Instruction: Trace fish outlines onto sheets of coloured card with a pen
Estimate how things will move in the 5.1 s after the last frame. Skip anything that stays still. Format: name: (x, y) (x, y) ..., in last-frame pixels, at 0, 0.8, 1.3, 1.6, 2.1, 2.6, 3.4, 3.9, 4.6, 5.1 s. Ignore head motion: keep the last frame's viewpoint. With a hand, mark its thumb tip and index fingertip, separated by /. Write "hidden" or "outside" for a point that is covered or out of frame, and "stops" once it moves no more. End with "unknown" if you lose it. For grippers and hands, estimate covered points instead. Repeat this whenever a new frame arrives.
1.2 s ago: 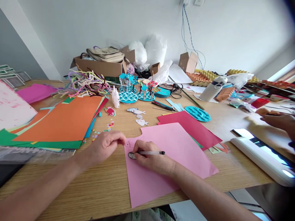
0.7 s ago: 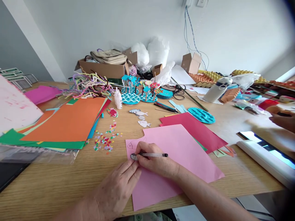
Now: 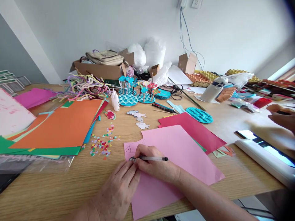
clear ballpoint pen with black end: (151, 158) (155, 154) (156, 154) (156, 153) (157, 152) (157, 152) (159, 156) (159, 160) (160, 158) (161, 157)
left hand: (128, 184)/(141, 170) (131, 180)/(143, 167) (133, 177)/(143, 166) (134, 177)/(143, 166) (134, 177)/(144, 165) (134, 175)/(144, 166) (135, 173)/(144, 164) stops
right hand: (140, 161)/(137, 161) (145, 159)/(142, 158) (147, 158)/(144, 157) (147, 157)/(145, 156) (147, 156)/(145, 156) (148, 155)/(147, 155) (149, 155)/(148, 156) stops

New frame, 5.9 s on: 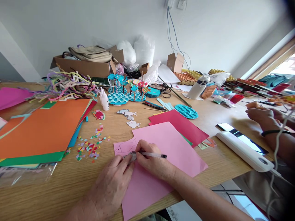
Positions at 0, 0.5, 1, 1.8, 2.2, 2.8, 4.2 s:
clear ballpoint pen with black end: (149, 155) (149, 155) (151, 153) (151, 152) (154, 150) (155, 148) (156, 152)
left hand: (127, 173)/(135, 163) (126, 173)/(134, 163) (125, 171)/(135, 163) (128, 167)/(135, 162) (127, 167)/(134, 161) (128, 166)/(135, 164) (131, 164)/(139, 159)
right hand: (140, 155)/(138, 155) (140, 156)/(138, 156) (142, 155)/(141, 155) (143, 155)/(141, 155) (146, 154)/(144, 154) (147, 152)/(145, 152) (148, 154)/(147, 153)

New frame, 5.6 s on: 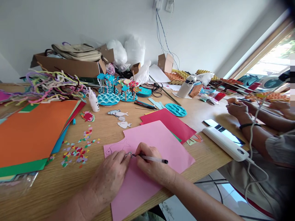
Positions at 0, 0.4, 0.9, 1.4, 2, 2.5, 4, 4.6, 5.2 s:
clear ballpoint pen with black end: (150, 158) (150, 155) (149, 160) (150, 160) (151, 165) (151, 161) (153, 157) (151, 159) (150, 163)
left hand: (122, 165)/(130, 157) (122, 165)/(130, 159) (122, 165)/(131, 158) (123, 164)/(131, 156) (123, 164)/(131, 158) (122, 159)/(131, 160) stops
right hand: (141, 157)/(138, 157) (140, 154)/(138, 154) (140, 158)/(137, 158) (141, 160)/(138, 159) (143, 163)/(139, 162) (141, 160)/(139, 160) (143, 158)/(141, 159) (141, 159)/(139, 158) (139, 162)/(137, 161)

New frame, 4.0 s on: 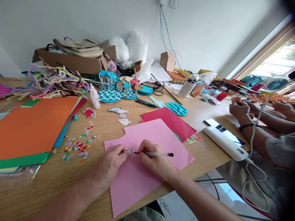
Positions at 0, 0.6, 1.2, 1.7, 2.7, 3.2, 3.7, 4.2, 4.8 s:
clear ballpoint pen with black end: (153, 154) (151, 155) (150, 159) (148, 160) (147, 164) (147, 164) (142, 170) (146, 161) (146, 164)
left hand: (123, 154)/(131, 156) (123, 156)/(131, 157) (123, 154)/(130, 156) (123, 155)/(130, 156) (124, 156)/(129, 158) (124, 155)/(129, 159) (124, 155)/(126, 163) (122, 155)/(129, 158) (122, 155)/(129, 159)
right hand: (143, 154)/(141, 155) (142, 155)/(140, 154) (139, 158)/(137, 157) (139, 159)/(135, 158) (137, 163)/(133, 162) (138, 162)/(133, 160) (132, 168)/(127, 166) (137, 161)/(133, 160) (137, 163)/(132, 161)

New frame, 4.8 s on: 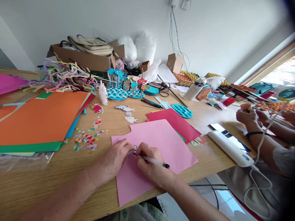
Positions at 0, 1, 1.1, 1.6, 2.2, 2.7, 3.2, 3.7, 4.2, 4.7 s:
clear ballpoint pen with black end: (151, 160) (150, 165) (150, 165) (150, 165) (149, 161) (148, 161) (146, 160) (146, 157) (143, 157) (139, 158)
left hand: (128, 151)/(134, 155) (130, 151)/(133, 157) (130, 151)/(133, 156) (129, 152)/(133, 156) (130, 151)/(132, 157) (130, 151)/(133, 156) (128, 152)/(129, 158) (128, 150)/(130, 157) (125, 153)/(127, 158) (122, 151)/(128, 155)
right hand: (143, 159)/(138, 157) (140, 164)/(136, 161) (140, 164)/(136, 161) (140, 163)/(137, 161) (138, 161)/(135, 161) (138, 161)/(135, 160) (135, 161)/(132, 160) (137, 160)/(134, 160) (135, 161)/(132, 160) (129, 160)/(126, 160)

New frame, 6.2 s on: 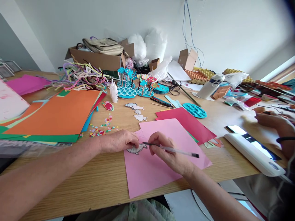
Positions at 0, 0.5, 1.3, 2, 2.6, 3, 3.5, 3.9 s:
clear ballpoint pen with black end: (170, 149) (154, 153) (149, 153) (147, 155) (146, 154) (148, 155) (154, 155) (157, 155)
left hand: (132, 146)/(138, 153) (132, 146)/(136, 154) (129, 146)/(132, 153) (131, 146)/(133, 148) (131, 146)/(133, 148) (130, 147)/(134, 148) stops
right hand: (152, 147)/(150, 148) (142, 156)/(138, 157) (137, 155)/(134, 154) (135, 153)/(132, 153) (134, 152)/(132, 153) (136, 155)/(132, 155) (142, 157)/(138, 157) (147, 158)/(142, 157)

